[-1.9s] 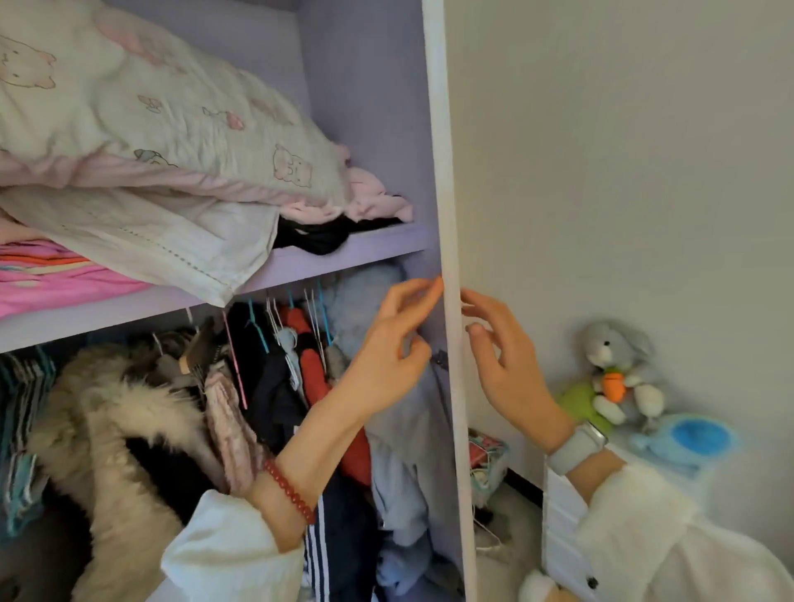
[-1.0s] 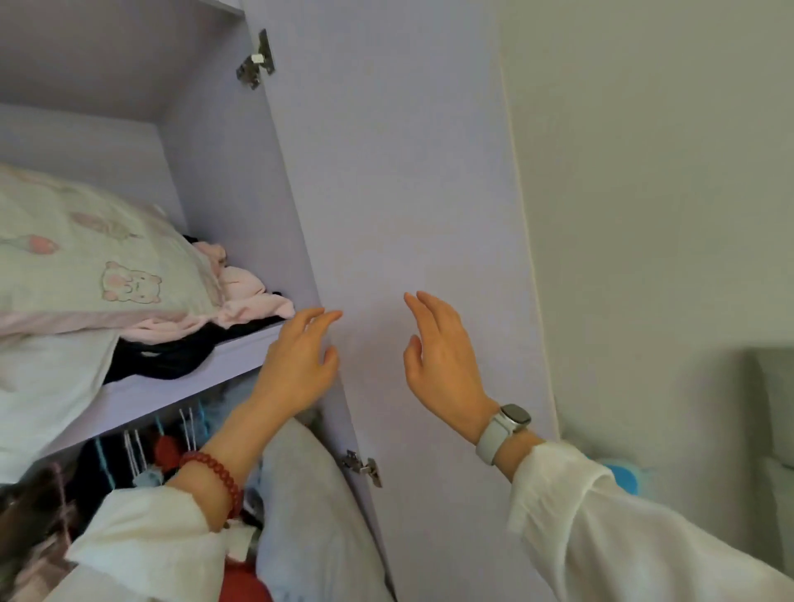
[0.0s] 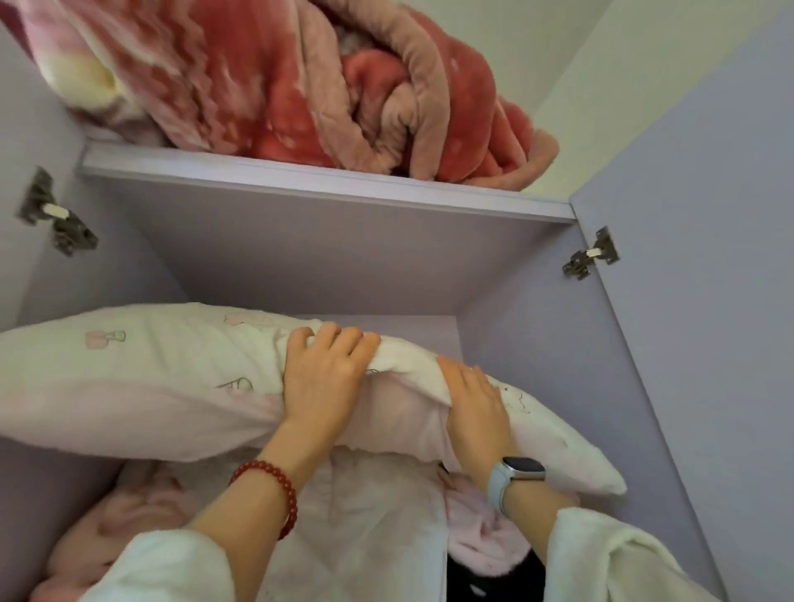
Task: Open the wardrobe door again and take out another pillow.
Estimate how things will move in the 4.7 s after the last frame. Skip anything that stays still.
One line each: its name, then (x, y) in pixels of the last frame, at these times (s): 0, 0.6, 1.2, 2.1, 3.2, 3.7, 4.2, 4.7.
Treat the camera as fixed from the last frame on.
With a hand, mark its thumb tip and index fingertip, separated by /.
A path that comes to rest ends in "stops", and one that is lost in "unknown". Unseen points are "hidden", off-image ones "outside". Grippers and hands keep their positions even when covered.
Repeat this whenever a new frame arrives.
pink and white cartoon-print pillow: (298, 385) (731, 491) hidden hidden hidden hidden hidden hidden
wardrobe door with lilac inner face: (707, 323) (707, 323) (707, 323) outside outside stops
left hand: (345, 349)/(363, 347) (453, 269)/(465, 264) outside unknown
right hand: (468, 401)/(443, 352) (679, 299)/(615, 283) outside unknown

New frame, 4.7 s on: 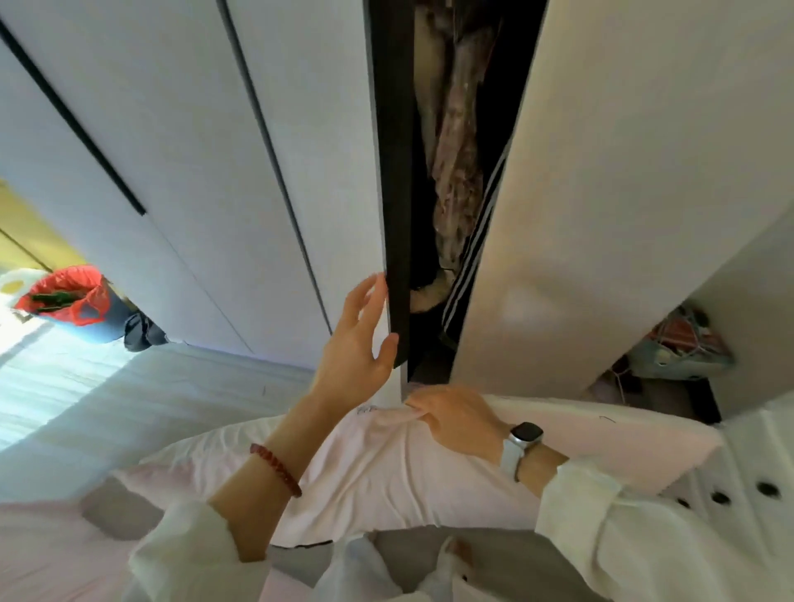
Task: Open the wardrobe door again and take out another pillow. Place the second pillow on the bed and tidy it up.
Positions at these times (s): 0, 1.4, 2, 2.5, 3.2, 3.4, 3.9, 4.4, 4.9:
pink and white cartoon-print pillow: (416, 472) (571, 377) (672, 455) hidden hidden hidden hidden hidden hidden
wardrobe door with long black handle: (329, 174) (440, 92) (469, 234) hidden hidden hidden hidden hidden hidden
left hand: (398, 328)/(382, 272) (513, 242)/(508, 204) (672, 374)/(674, 381) unknown
right hand: (425, 404)/(410, 408) (594, 330)/(579, 320) outside unknown

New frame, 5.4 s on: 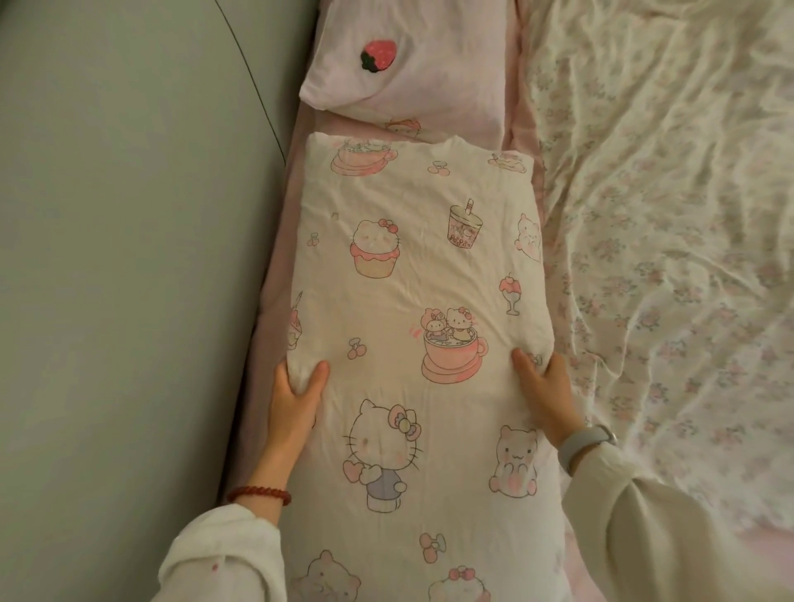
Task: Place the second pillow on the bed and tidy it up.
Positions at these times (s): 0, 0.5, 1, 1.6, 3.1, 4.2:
pink and white cartoon-print pillow: (419, 372) (415, 384) (420, 406) (491, 500) (396, 389) (406, 399)
left hand: (329, 362)/(303, 353) (300, 419)/(289, 412) (324, 384)/(326, 379) (520, 373)/(497, 323) (299, 333)/(286, 337) (312, 435)/(266, 403)
right hand: (512, 349)/(530, 343) (531, 410)/(547, 390) (476, 375)/(499, 351) (592, 278)/(536, 287) (489, 346)/(494, 335) (519, 455)/(546, 426)

